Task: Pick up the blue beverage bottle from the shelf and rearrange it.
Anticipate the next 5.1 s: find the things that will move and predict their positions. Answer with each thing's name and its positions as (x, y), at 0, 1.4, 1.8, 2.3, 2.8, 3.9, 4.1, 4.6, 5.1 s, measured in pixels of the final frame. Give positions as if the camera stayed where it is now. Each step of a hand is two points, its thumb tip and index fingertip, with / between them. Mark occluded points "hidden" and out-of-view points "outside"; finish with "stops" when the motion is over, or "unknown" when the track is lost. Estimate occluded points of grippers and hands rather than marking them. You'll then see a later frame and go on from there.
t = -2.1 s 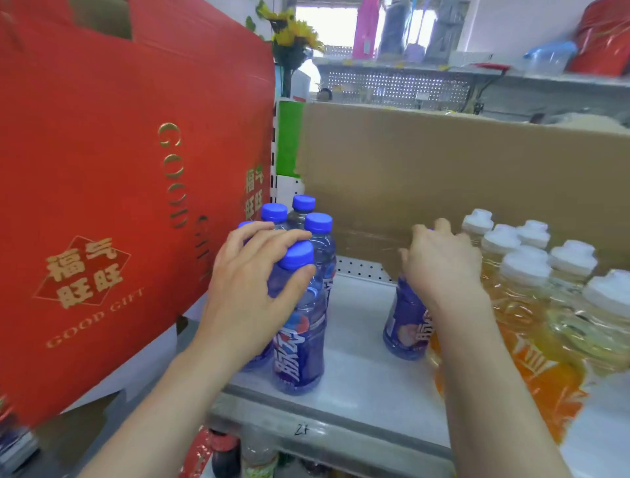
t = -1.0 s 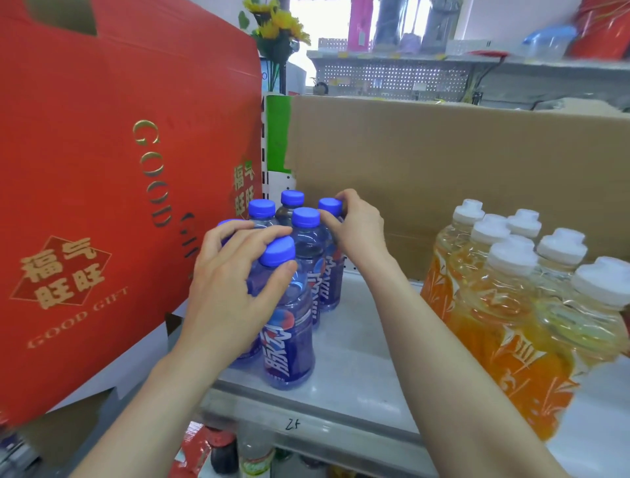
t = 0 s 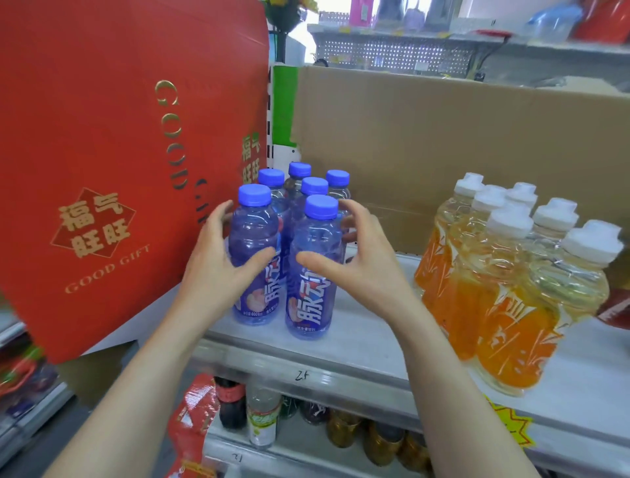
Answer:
left hand: (273, 251)/(236, 203) (268, 223)/(257, 181) (262, 224)/(257, 187) (265, 223)/(263, 187) (460, 257)/(459, 205) (541, 200)/(525, 183) (541, 223)/(531, 192) (518, 240)/(514, 206) (524, 238)/(513, 202)
right hand: (301, 256)/(330, 201) (332, 176)/(339, 165) (287, 237)/(315, 189) (291, 234)/(324, 189) (568, 246)/(602, 213) (571, 204)/(554, 184) (543, 205)/(533, 198) (571, 250)/(570, 222) (564, 237)/(567, 217)

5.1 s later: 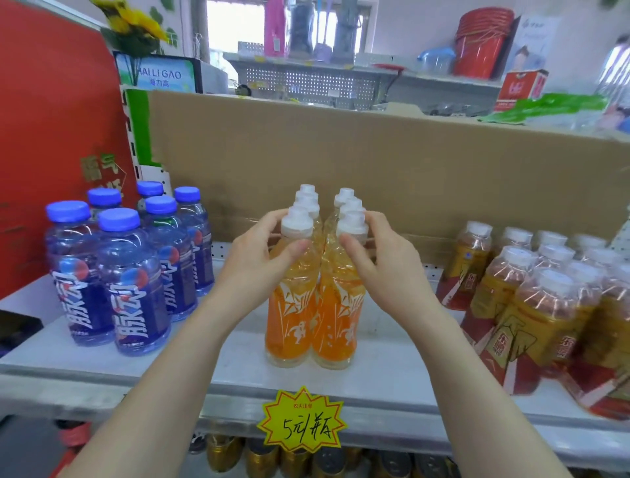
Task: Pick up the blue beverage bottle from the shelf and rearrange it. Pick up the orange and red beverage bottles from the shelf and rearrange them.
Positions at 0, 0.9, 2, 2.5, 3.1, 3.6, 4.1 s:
gold and red energy drink bottle: (529, 333) (529, 333) (477, 328) (476, 331) (481, 329) (472, 324) (477, 325)
gold and red energy drink bottle: (497, 294) (497, 294) (485, 266) (495, 263) stops
gold and red energy drink bottle: (465, 266) (465, 266) (465, 266) (478, 260) (482, 243) stops
gold and red energy drink bottle: (571, 315) (571, 315) (571, 315) (571, 315) (571, 315) (565, 330) (566, 342)
left hand: (307, 238)/(301, 207) (399, 268)/(403, 231) (533, 304)/(530, 259) (527, 287)/(512, 255) (538, 291)/(516, 255) (520, 319)/(501, 276) (545, 307)/(499, 263)
right hand: (343, 235)/(353, 218) (617, 281)/(617, 250) (484, 251)/(475, 238) (482, 228)/(474, 219) (499, 221)/(484, 206) (562, 280)/(547, 269) (573, 292)/(558, 267)

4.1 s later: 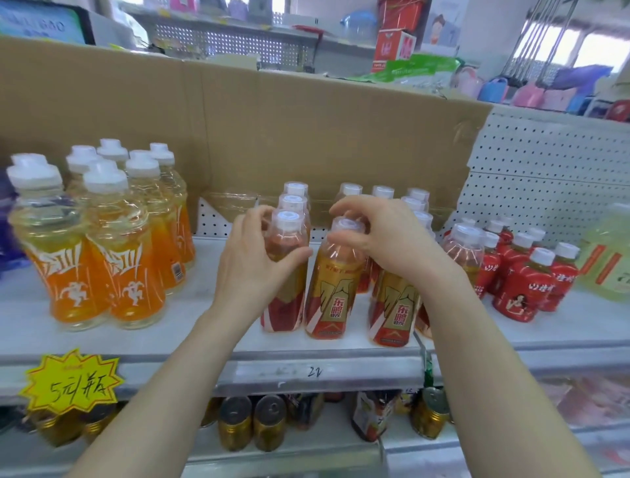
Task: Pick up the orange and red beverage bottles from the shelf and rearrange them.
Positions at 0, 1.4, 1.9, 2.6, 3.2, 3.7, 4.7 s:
gold and red energy drink bottle: hidden (358, 233) (331, 220) stops
gold and red energy drink bottle: (348, 199) (348, 199) (345, 195) (324, 201) stops
gold and red energy drink bottle: (396, 296) (396, 296) (396, 296) (396, 296) (387, 286) (383, 279) (383, 279)
gold and red energy drink bottle: (455, 266) (455, 266) (455, 266) (455, 266) (455, 266) (455, 266) (516, 272)
gold and red energy drink bottle: (401, 216) (401, 216) (401, 216) (401, 216) (401, 216) (401, 216) (467, 269)
left hand: (312, 249)/(277, 210) (300, 211)/(300, 186) (299, 226)/(300, 197) (299, 225)/(301, 199) (315, 251)/(311, 220) (324, 237)/(316, 209) (482, 282)/(457, 231)
right hand: (329, 233)/(329, 211) (356, 206)/(357, 191) (342, 175)/(340, 165) (335, 182)/(326, 165) (380, 239)/(387, 217) (449, 211)/(454, 187) (479, 248)/(485, 214)

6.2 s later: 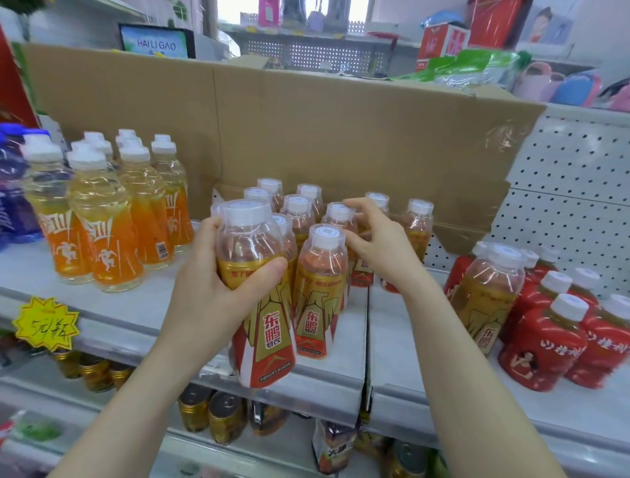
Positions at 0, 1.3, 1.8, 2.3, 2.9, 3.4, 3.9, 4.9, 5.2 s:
gold and red energy drink bottle: (224, 262) (224, 262) (224, 262) (224, 262) (224, 262) (224, 262) (224, 262) (233, 260) (240, 254)
gold and red energy drink bottle: (339, 241) (341, 223) stops
gold and red energy drink bottle: (411, 241) (395, 250) (379, 227) stops
gold and red energy drink bottle: (486, 301) (486, 301) (486, 301) (419, 312) (368, 274) (377, 258) (384, 246) stops
gold and red energy drink bottle: (256, 296) (260, 312) (261, 327) (286, 343) (270, 355) (353, 276) (367, 302) (355, 278) (356, 282)
left hand: (282, 264)/(258, 228) (287, 289)/(267, 234) (290, 303)/(270, 251) (315, 313)/(299, 265) (312, 322)/(287, 276) (381, 255)/(354, 186) (314, 316)/(321, 229) (259, 291)/(211, 228) (262, 291)/(218, 225)
right hand: (336, 229)/(341, 203) (397, 212)/(412, 195) (426, 219)/(444, 186) (428, 255)/(454, 240) (370, 235)/(396, 215) (324, 309)/(368, 250) (348, 297)/(407, 261) (311, 274)/(360, 226) (316, 274)/(358, 227)

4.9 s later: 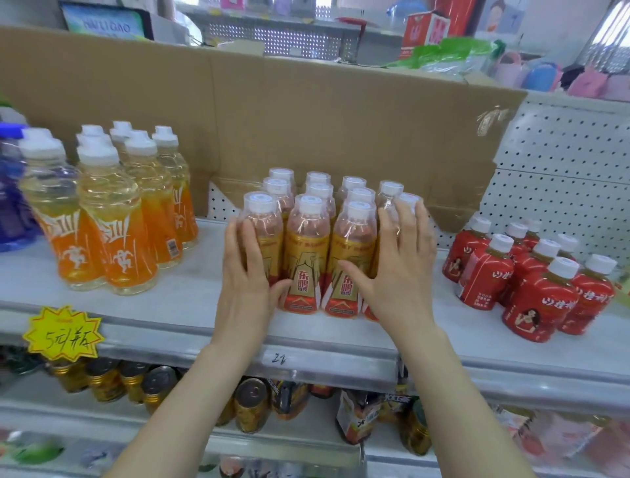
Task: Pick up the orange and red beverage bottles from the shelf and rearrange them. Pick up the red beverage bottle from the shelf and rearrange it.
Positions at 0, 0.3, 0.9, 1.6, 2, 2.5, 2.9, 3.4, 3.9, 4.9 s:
small red bottle with white cap: (542, 301) (542, 301) (542, 301) (542, 301) (542, 301) (542, 304) (552, 305) (550, 305) (557, 304) (557, 304)
small red bottle with white cap: (586, 295) (586, 295) (586, 295) (586, 295) (586, 295) (586, 295) (595, 301) (620, 314) (611, 310) (603, 304)
small red bottle with white cap: (487, 273) (487, 273) (487, 273) (487, 273) (487, 273) (487, 273) (487, 273) (487, 273) (500, 280) (503, 299)
left hand: (289, 279)/(242, 220) (291, 280)/(246, 217) (327, 280)/(292, 214) (351, 271)/(351, 205) (372, 243)/(364, 205) (510, 258)/(511, 236) (585, 284)/(576, 256) (576, 284)/(572, 260) (548, 253)/(537, 231) (540, 274)/(535, 251)
right hand: (342, 259)/(386, 209) (348, 258)/(384, 210) (425, 201)/(436, 184) (393, 232)/(411, 205) (506, 252)/(517, 225) (560, 277)/(551, 254) (588, 269)/(576, 255) (619, 284)/(607, 267) (614, 281)/(597, 263) (600, 271)/(597, 261)

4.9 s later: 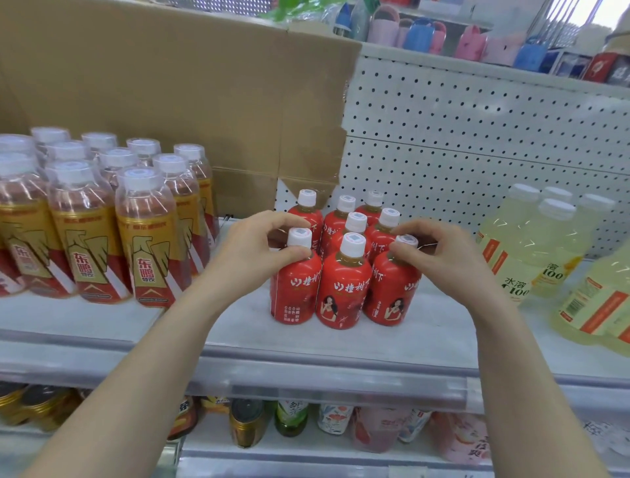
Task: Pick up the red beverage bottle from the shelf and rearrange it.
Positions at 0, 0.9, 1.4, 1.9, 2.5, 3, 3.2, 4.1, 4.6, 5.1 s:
small red bottle with white cap: (351, 235) (351, 235) (351, 235) (349, 238) (294, 233) (302, 231) (304, 227) (317, 228) stops
small red bottle with white cap: (384, 235) (384, 235) (384, 235) (385, 241) (367, 241) (350, 239) stops
small red bottle with white cap: (371, 211) (371, 211) (371, 211) (371, 211) (371, 211) (371, 211) (371, 211) (393, 246) (395, 243) (400, 247)
left hand: (310, 249)/(310, 222) (305, 242)/(316, 218) (310, 243)/(318, 219) (369, 219)/(373, 208) (304, 222)/(314, 206) (303, 217)/(321, 202) (304, 203)/(320, 194) (331, 236)/(333, 221) (354, 248)/(349, 227) (354, 254)/(360, 233)
right hand: (392, 245)/(392, 235) (393, 246)/(393, 230) (393, 252)/(399, 241) (380, 219)/(377, 208) (366, 229)/(364, 221) (360, 225)/(342, 211) (396, 194)/(383, 176) (402, 224)/(390, 219) (414, 225)/(408, 228) (413, 255)/(411, 233)

